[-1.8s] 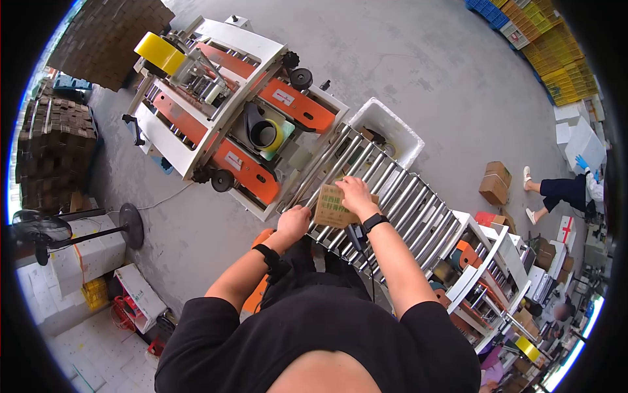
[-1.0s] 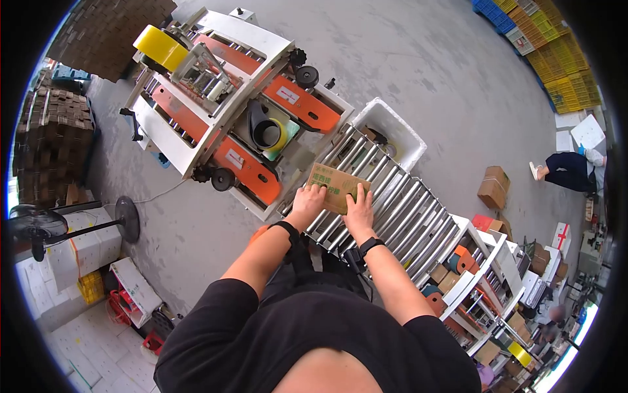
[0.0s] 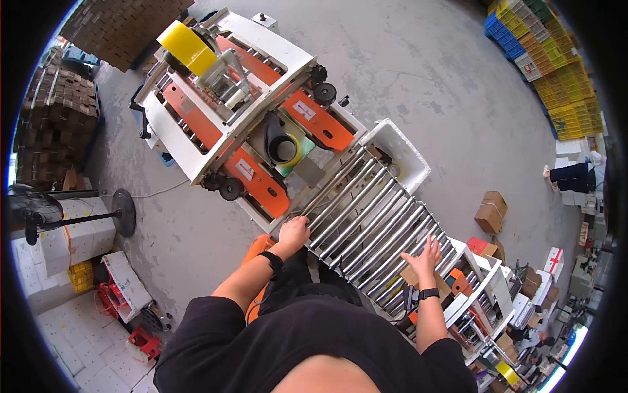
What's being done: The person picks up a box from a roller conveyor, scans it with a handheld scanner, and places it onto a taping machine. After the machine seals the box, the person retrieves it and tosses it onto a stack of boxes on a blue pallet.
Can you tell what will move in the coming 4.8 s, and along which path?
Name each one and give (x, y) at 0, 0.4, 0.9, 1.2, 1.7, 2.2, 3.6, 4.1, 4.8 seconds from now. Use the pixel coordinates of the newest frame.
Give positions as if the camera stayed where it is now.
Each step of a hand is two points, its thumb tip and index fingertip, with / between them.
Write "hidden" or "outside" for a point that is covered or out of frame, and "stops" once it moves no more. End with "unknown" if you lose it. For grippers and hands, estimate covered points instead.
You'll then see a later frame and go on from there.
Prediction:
small cardboard box with green print: (422, 279) (421, 276) (365, 245) (349, 220) (372, 207) (359, 209) hidden hidden hidden
left hand: (307, 229)/(306, 222) (310, 237)/(312, 230) (303, 243)/(305, 235) (304, 238)/(308, 224) (356, 216)/(364, 204) (342, 219)/(346, 209) (280, 245)/(278, 241) (267, 287)/(267, 286) (270, 279)/(271, 278)
right hand: (403, 256)/(430, 235) (414, 286)/(427, 257) (347, 254)/(333, 222) (354, 212)/(350, 187) (369, 233)/(384, 217) (363, 238)/(372, 219) (374, 232)/(376, 218) (376, 267)/(376, 258) (385, 251)/(387, 242)

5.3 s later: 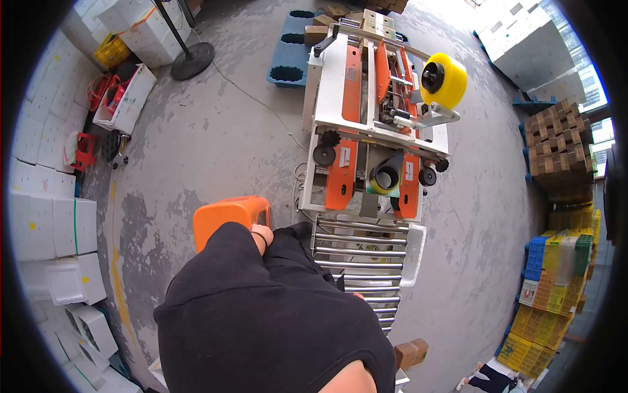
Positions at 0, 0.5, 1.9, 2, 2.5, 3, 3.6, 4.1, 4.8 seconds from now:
small cardboard box with green print: hidden (357, 364) (352, 262) (350, 261) (353, 263) (356, 270) (376, 325) (391, 342) (399, 341)
left hand: (267, 237)/(265, 238) (278, 232)/(276, 226) (340, 240)/(342, 233) (339, 238)/(339, 233) (341, 250)/(345, 233) (331, 263)/(368, 252) (338, 300)/(383, 288) (359, 338)/(405, 290) (390, 335)/(405, 304)
right hand: (347, 299)/(353, 294) (346, 304)/(351, 300) (360, 285)/(367, 280) (360, 282)/(365, 276) (354, 283)/(362, 273) (344, 289)/(354, 283) (388, 336)/(390, 311) (378, 360)/(394, 338) (373, 364)/(393, 348)

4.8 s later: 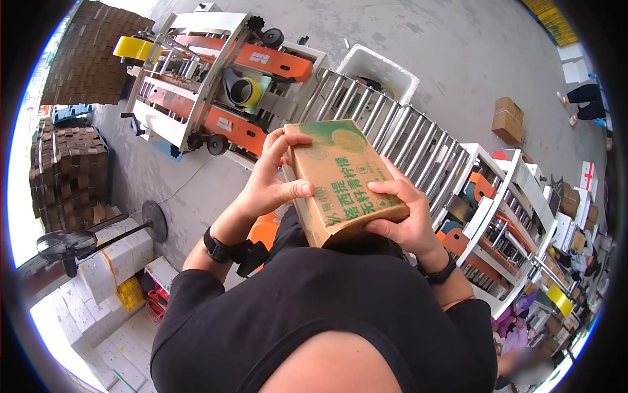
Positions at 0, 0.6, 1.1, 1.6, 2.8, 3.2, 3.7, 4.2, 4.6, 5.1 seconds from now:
small cardboard box with green print: (343, 181) (332, 196) (311, 218) (226, 176) (131, 134) (130, 135) (130, 135) (131, 134) (103, 146) (101, 138)
dark handheld tape dispenser: (242, 89) (242, 89) (242, 89) (242, 89) (184, 120) (167, 137) (193, 115) (191, 117) (211, 135) (236, 88)
left hand: (317, 193)/(309, 141) (290, 170)/(281, 150) (274, 196)/(272, 192) (223, 211)/(205, 159) (139, 128)/(146, 125) (133, 141)/(142, 138) (132, 128)/(135, 130) (140, 125)/(158, 122) (117, 156)/(129, 134) (128, 156)/(130, 133)
right hand: (368, 231)/(372, 186) (378, 191)/(381, 158) (350, 242)/(337, 179) (260, 192)/(250, 136) (171, 120)/(182, 118) (149, 141)/(159, 134) (168, 117)/(183, 112) (162, 119)/(177, 109) (179, 122)/(191, 124) (205, 98)/(207, 81)

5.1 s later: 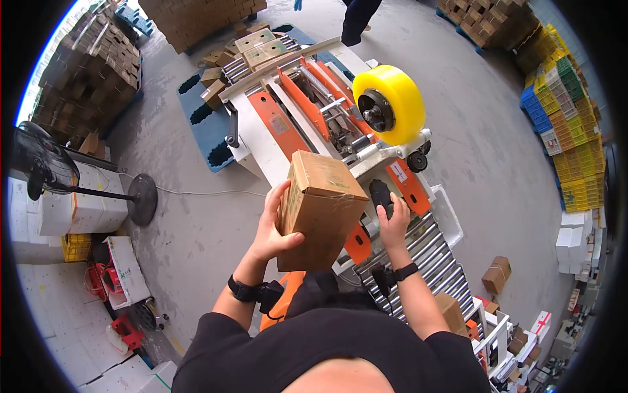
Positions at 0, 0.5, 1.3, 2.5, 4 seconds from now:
small cardboard box with green print: (319, 209) (337, 232) (273, 51) hidden hidden
small cardboard box with green print: (449, 313) (449, 313) (449, 313) (448, 297) hidden
left hand: (302, 237)/(288, 183) (333, 265)/(313, 202) (240, 58)/(246, 65) (409, 316)/(415, 307) (393, 288)/(395, 270)
right hand: (380, 207)/(393, 194) (351, 239)/(355, 227) (409, 274)/(414, 266) (443, 304)/(448, 280) (431, 283)/(453, 266)

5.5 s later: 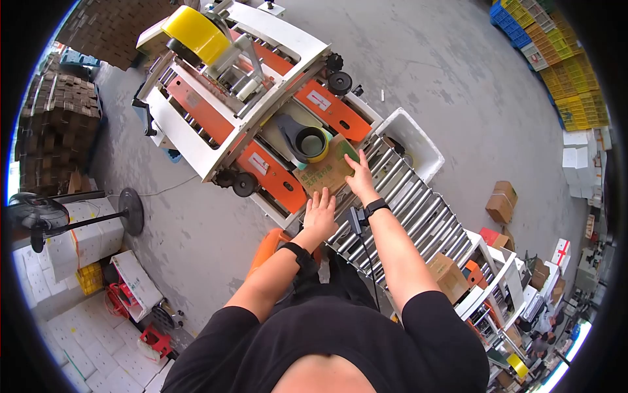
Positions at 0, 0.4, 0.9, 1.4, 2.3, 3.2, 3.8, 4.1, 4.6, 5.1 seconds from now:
small cardboard box with green print: (446, 277) (446, 277) (445, 277) (405, 247) (354, 190) hidden hidden hidden hidden hidden
small cardboard box with green print: hidden hidden hidden hidden hidden hidden (460, 298) (460, 298) (451, 277) (369, 235)
left hand: (333, 224)/(332, 196) (316, 239)/(317, 223) (328, 252)/(329, 242) (316, 263)/(317, 251) (338, 237)/(345, 212) (292, 238)/(292, 226) (296, 246)/(294, 236) (316, 247)/(317, 237) (311, 245)/(310, 236) (320, 246)/(317, 227)
right hand: (347, 177)/(345, 155) (374, 209)/(389, 186) (428, 296)/(457, 274) (398, 262)/(401, 223) (367, 202)/(376, 186) (377, 197)/(392, 174) (392, 262)/(401, 248) (403, 246)/(416, 232) (435, 284)/(459, 261) (375, 225)/(373, 198)

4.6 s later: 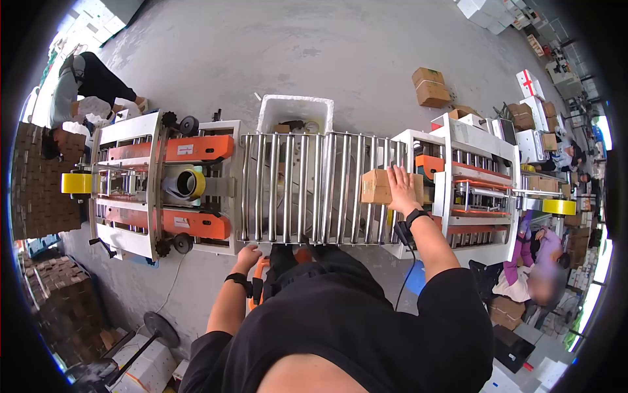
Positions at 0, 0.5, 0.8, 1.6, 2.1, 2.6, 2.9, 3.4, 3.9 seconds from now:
small cardboard box with green print: (391, 188) (265, 213) (236, 206) (194, 192) hidden hidden hidden hidden hidden
small cardboard box with green print: hidden hidden hidden (400, 195) (400, 195) (376, 191) (312, 198) (255, 231) (254, 224)
left hand: (260, 253)/(257, 247) (254, 249)/(244, 236) (257, 243)/(251, 220) (231, 230)/(219, 213) (258, 252)/(255, 239) (271, 252)/(271, 238) (265, 256)/(265, 246) (256, 256)/(246, 243) (271, 267)/(269, 242)
right hand: (389, 205)/(390, 168) (278, 201)/(260, 183) (278, 215)/(271, 192) (223, 188)/(214, 170) (352, 185)/(362, 157) (393, 204)/(395, 166) (328, 205)/(333, 164) (279, 211)/(271, 179) (286, 222)/(274, 196)

